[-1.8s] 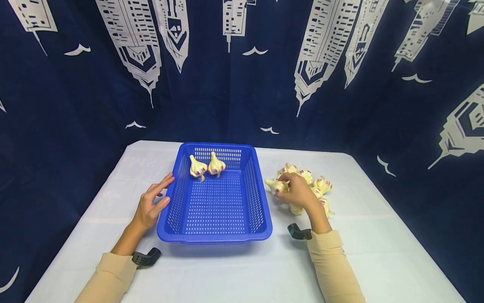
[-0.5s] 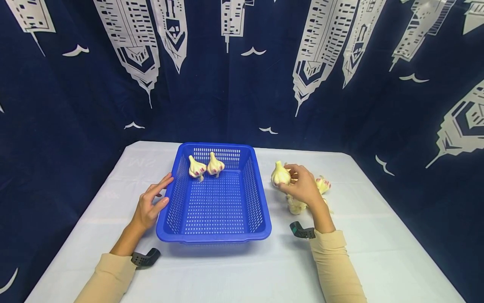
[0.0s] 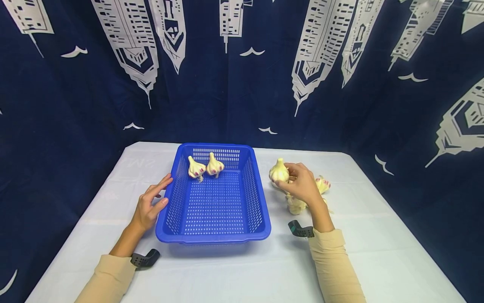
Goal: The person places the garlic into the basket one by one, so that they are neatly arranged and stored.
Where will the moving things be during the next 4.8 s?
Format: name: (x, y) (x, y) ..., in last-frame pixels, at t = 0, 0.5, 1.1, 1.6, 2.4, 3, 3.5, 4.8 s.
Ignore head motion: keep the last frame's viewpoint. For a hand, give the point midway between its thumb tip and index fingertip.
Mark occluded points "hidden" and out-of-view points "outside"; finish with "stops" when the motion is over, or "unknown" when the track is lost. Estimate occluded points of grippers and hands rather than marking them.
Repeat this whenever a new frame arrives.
white garlic bulb with purple streaks: (279, 173) (274, 166) (264, 161) (252, 156) (238, 150) (232, 148) (227, 153) (228, 165)
right hand: (285, 173) (281, 167) (271, 164) (259, 159) (244, 154) (237, 151) (233, 157) (236, 168)

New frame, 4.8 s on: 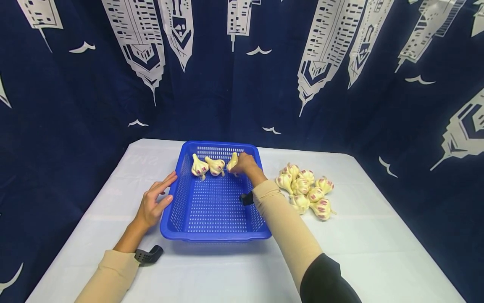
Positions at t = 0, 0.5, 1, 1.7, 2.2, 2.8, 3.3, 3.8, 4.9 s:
right hand: (240, 167) (240, 169) (239, 168) (240, 163) (242, 157) (245, 154) (247, 155) (254, 160) (276, 166)

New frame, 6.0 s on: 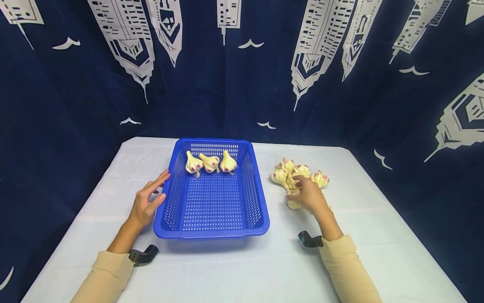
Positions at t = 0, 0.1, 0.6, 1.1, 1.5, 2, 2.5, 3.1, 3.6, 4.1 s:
white garlic bulb with purple streaks: (293, 201) (293, 201) (294, 198) (294, 195) (295, 187) (293, 188) (289, 185) (287, 181) (284, 172) (271, 164)
right hand: (296, 187) (296, 187) (297, 193) (296, 191) (298, 185) (296, 185) (292, 184) (291, 180) (288, 172) (275, 168)

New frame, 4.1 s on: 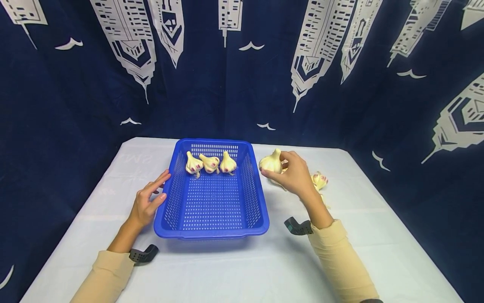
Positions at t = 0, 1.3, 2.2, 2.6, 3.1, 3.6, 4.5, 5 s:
white garlic bulb with purple streaks: (271, 164) (218, 152) (195, 165) (188, 170) (187, 178) (189, 181) stops
right hand: (275, 168) (221, 155) (202, 165) (194, 170) (194, 180) (197, 181) (197, 179) (199, 168)

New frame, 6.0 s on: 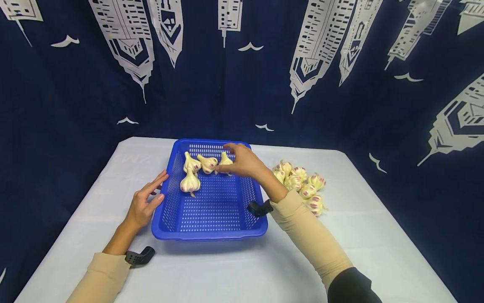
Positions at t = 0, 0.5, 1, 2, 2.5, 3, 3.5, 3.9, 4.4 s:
right hand: (226, 157) (249, 153) (269, 155) (280, 173) (280, 175) (280, 175) (279, 176) (280, 172) (278, 167)

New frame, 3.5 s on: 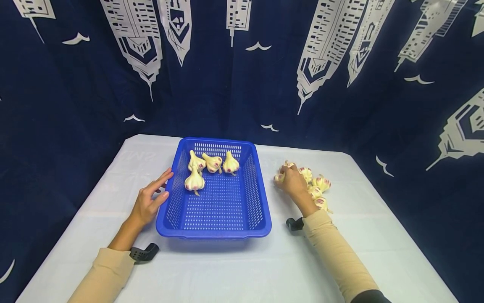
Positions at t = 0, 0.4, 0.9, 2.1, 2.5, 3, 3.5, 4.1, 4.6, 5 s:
white garlic bulb with purple streaks: (279, 178) (280, 175) (279, 171) (275, 160) (273, 157) (266, 154) (260, 153) (251, 152) (247, 151) (237, 153)
right hand: (284, 177) (285, 173) (283, 168) (282, 153) (278, 153) (272, 154) (264, 153) (259, 154) (253, 153) (245, 155)

